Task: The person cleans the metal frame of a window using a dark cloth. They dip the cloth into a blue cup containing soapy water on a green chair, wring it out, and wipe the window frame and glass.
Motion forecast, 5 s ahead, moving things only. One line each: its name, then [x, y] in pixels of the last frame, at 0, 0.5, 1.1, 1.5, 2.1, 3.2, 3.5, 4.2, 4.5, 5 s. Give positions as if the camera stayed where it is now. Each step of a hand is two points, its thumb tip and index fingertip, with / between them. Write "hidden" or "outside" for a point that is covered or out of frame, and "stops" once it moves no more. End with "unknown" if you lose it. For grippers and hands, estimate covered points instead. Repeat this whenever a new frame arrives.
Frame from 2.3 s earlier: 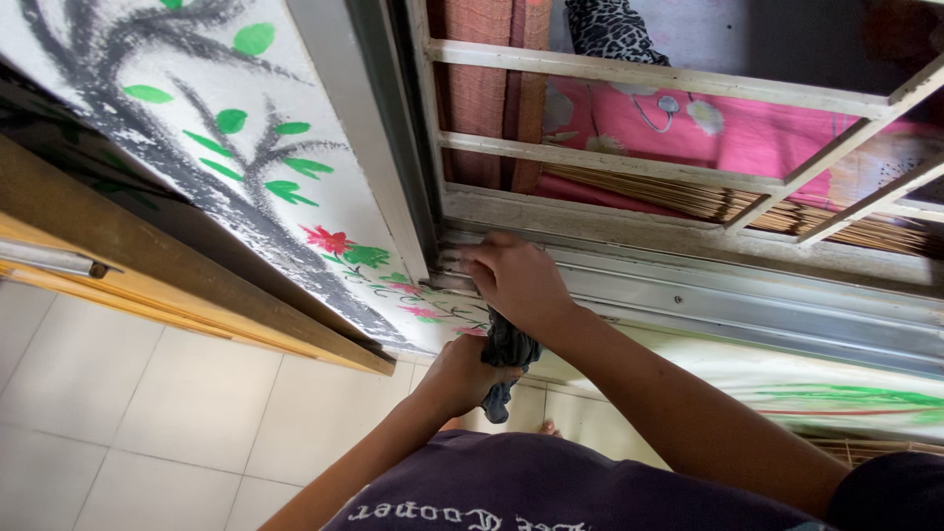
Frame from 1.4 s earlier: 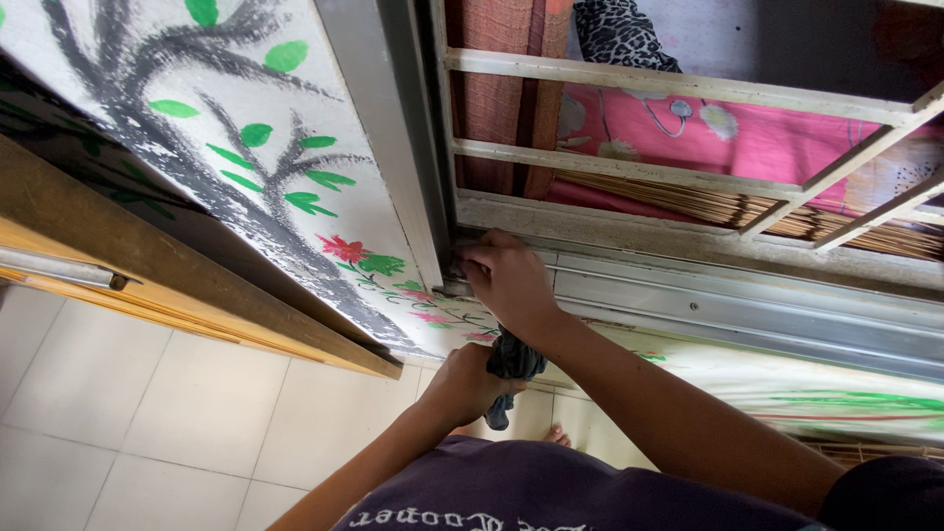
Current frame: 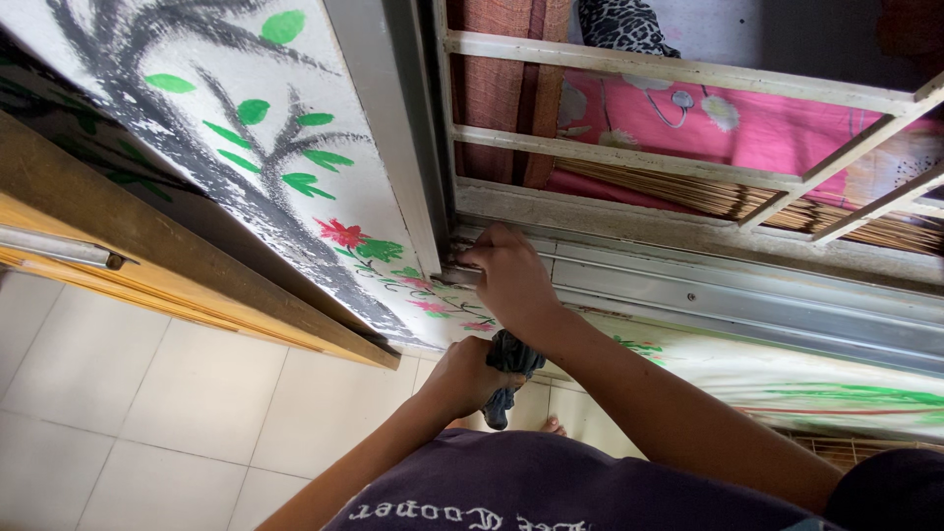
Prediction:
dark grey cloth: [509, 363] [505, 367] [519, 355] [521, 350] [521, 346] [510, 402] [514, 391] [518, 347] [521, 345] [533, 323]
left hand: [519, 385]/[498, 379] [519, 386]/[496, 376] [524, 387]/[495, 379] [523, 385]/[497, 378] [522, 385]/[498, 380] [511, 373]/[511, 359] [519, 379]/[511, 363] [523, 383]/[504, 375] [527, 381]/[507, 373] [520, 374]/[533, 357]
right hand: [485, 278]/[463, 260] [469, 274]/[461, 271] [465, 278]/[456, 273] [471, 273]/[450, 266] [460, 269]/[456, 263] [428, 332]/[434, 325] [447, 309]/[445, 300] [464, 257]/[467, 251] [464, 263]/[476, 252] [428, 322]/[432, 319]

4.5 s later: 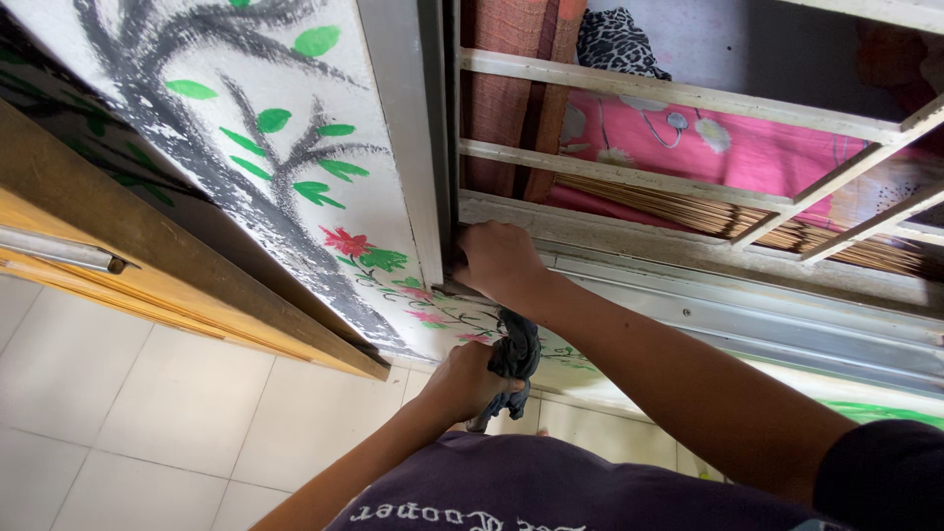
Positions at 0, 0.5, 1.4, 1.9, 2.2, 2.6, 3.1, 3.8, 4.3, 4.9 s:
dark grey cloth: [515, 354] [527, 332] [568, 349] [516, 319] [491, 314] [482, 313] [513, 322] [503, 325] [500, 333] [540, 323]
left hand: [520, 390]/[500, 382] [512, 383]/[526, 366] [600, 393]/[560, 380] [517, 375]/[516, 345] [491, 345]/[498, 348] [482, 339]/[489, 343] [510, 353]/[514, 364] [502, 353]/[510, 360] [499, 349]/[505, 359] [527, 359]/[539, 359]
right hand: [459, 272]/[471, 260] [424, 329]/[428, 326] [538, 382]/[539, 378] [524, 291]/[535, 269] [461, 272]/[461, 248] [450, 271]/[459, 256] [497, 276]/[496, 271] [480, 285]/[475, 277] [468, 291]/[460, 281] [534, 296]/[528, 284]

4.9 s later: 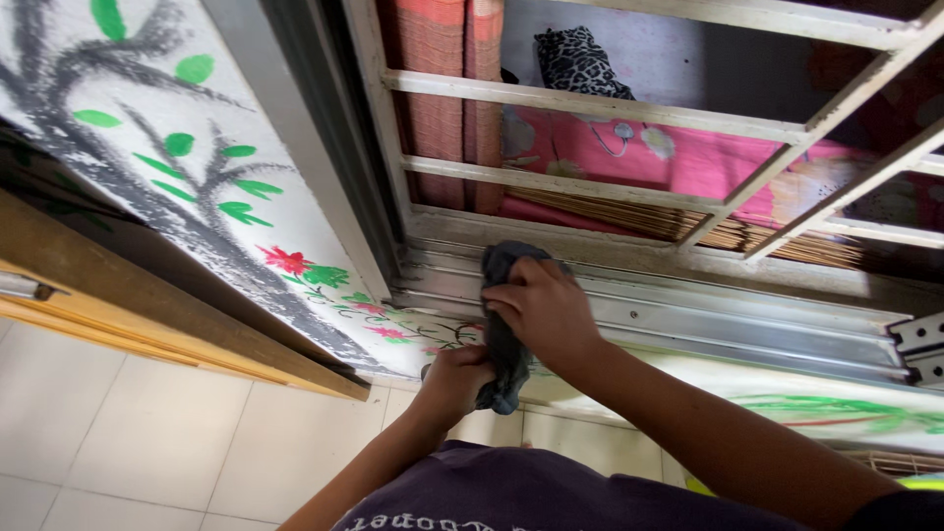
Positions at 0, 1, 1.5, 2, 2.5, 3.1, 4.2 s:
dark grey cloth: [503, 333] [470, 364] [479, 324] [478, 360] [460, 366] [473, 369] [456, 360]
left hand: [492, 371]/[506, 369] [450, 358]/[457, 362] [479, 355]/[484, 353] [475, 358]/[483, 369] [450, 344]/[451, 361] [459, 353]/[462, 365] [446, 359]/[449, 365]
right hand: [493, 307]/[487, 295] [418, 295]/[413, 291] [477, 284]/[481, 249] [442, 282]/[450, 259] [421, 287]/[415, 271] [430, 287]/[426, 277] [445, 293]/[430, 274]

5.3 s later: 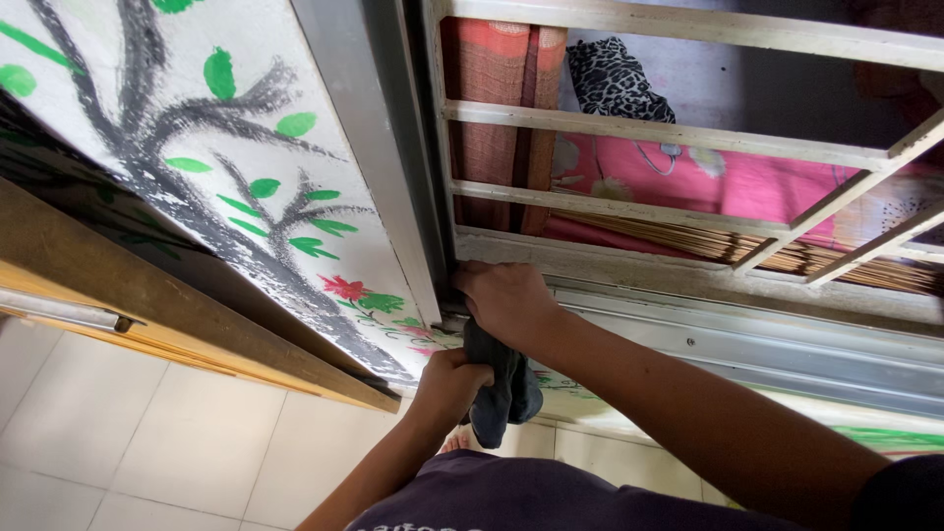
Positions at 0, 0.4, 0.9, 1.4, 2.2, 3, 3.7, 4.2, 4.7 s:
dark grey cloth: [499, 369] [502, 368] [503, 380] [529, 368] [502, 382] [530, 385] [532, 422] [517, 398] [595, 402]
left hand: [485, 376]/[486, 385] [496, 383]/[498, 387] [489, 380]/[493, 384] [520, 383]/[520, 388] [492, 375]/[496, 380] [511, 346]/[501, 340] [533, 397]/[530, 404] [509, 389]/[513, 376] [587, 396]/[586, 394]
right hand: [468, 295]/[460, 286] [497, 298]/[490, 274] [480, 315]/[474, 297] [536, 313]/[528, 279] [481, 287]/[469, 272] [556, 342]/[534, 351] [504, 322]/[524, 314] [471, 316]/[479, 286] [596, 320]/[602, 292]

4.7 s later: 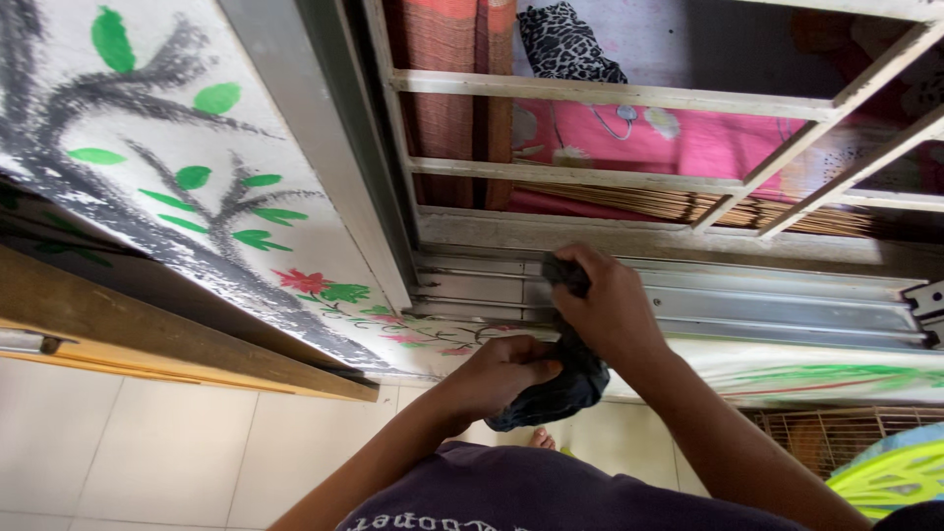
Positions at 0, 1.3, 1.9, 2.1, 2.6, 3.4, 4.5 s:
dark grey cloth: [566, 372] [495, 391] [524, 394] [503, 399] [501, 393] [708, 362] [501, 385]
left hand: [558, 367]/[558, 364] [501, 369]/[499, 356] [517, 365]/[523, 363] [488, 355]/[497, 357] [491, 352]/[500, 355] [699, 376]/[684, 373] [479, 353]/[484, 361]
right hand: [559, 290]/[563, 261] [457, 334]/[431, 308] [514, 320]/[509, 310] [469, 323]/[457, 291] [479, 320]/[463, 302] [748, 332]/[737, 309] [451, 324]/[436, 308]

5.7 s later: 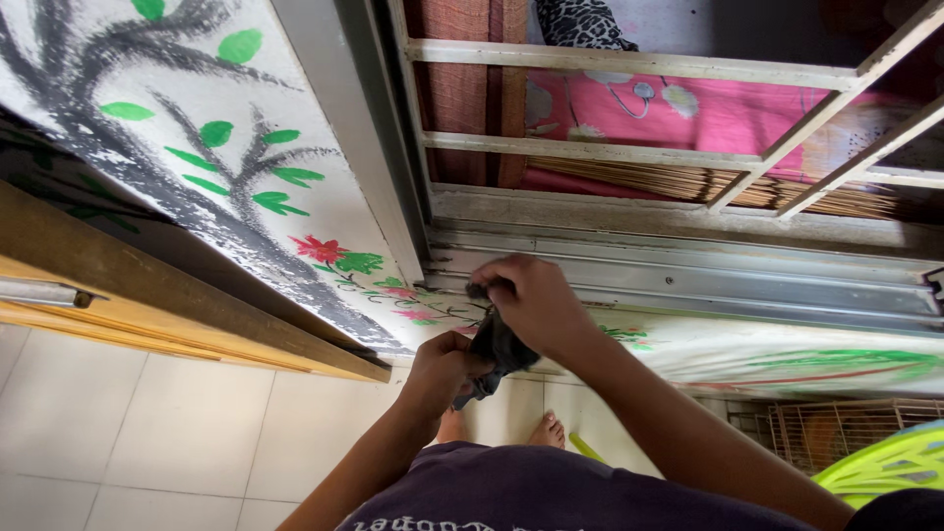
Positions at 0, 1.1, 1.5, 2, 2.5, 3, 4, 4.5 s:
dark grey cloth: [499, 345] [695, 404] [743, 408] [864, 342] [897, 273] [799, 265] [904, 318] [841, 290]
left hand: [484, 362]/[479, 358] [668, 329]/[669, 322] [739, 343]/[752, 327] [831, 404]/[823, 332] [773, 239]/[763, 246] [805, 178]/[804, 182] [814, 210]/[811, 213] [846, 221]/[843, 221]
right hand: [495, 291]/[478, 279] [732, 378]/[702, 352] [782, 402]/[765, 394] [917, 336]/[897, 310] [840, 271]/[872, 257] [722, 289]/[736, 252] [882, 304]/[902, 281] [785, 316]/[781, 293]

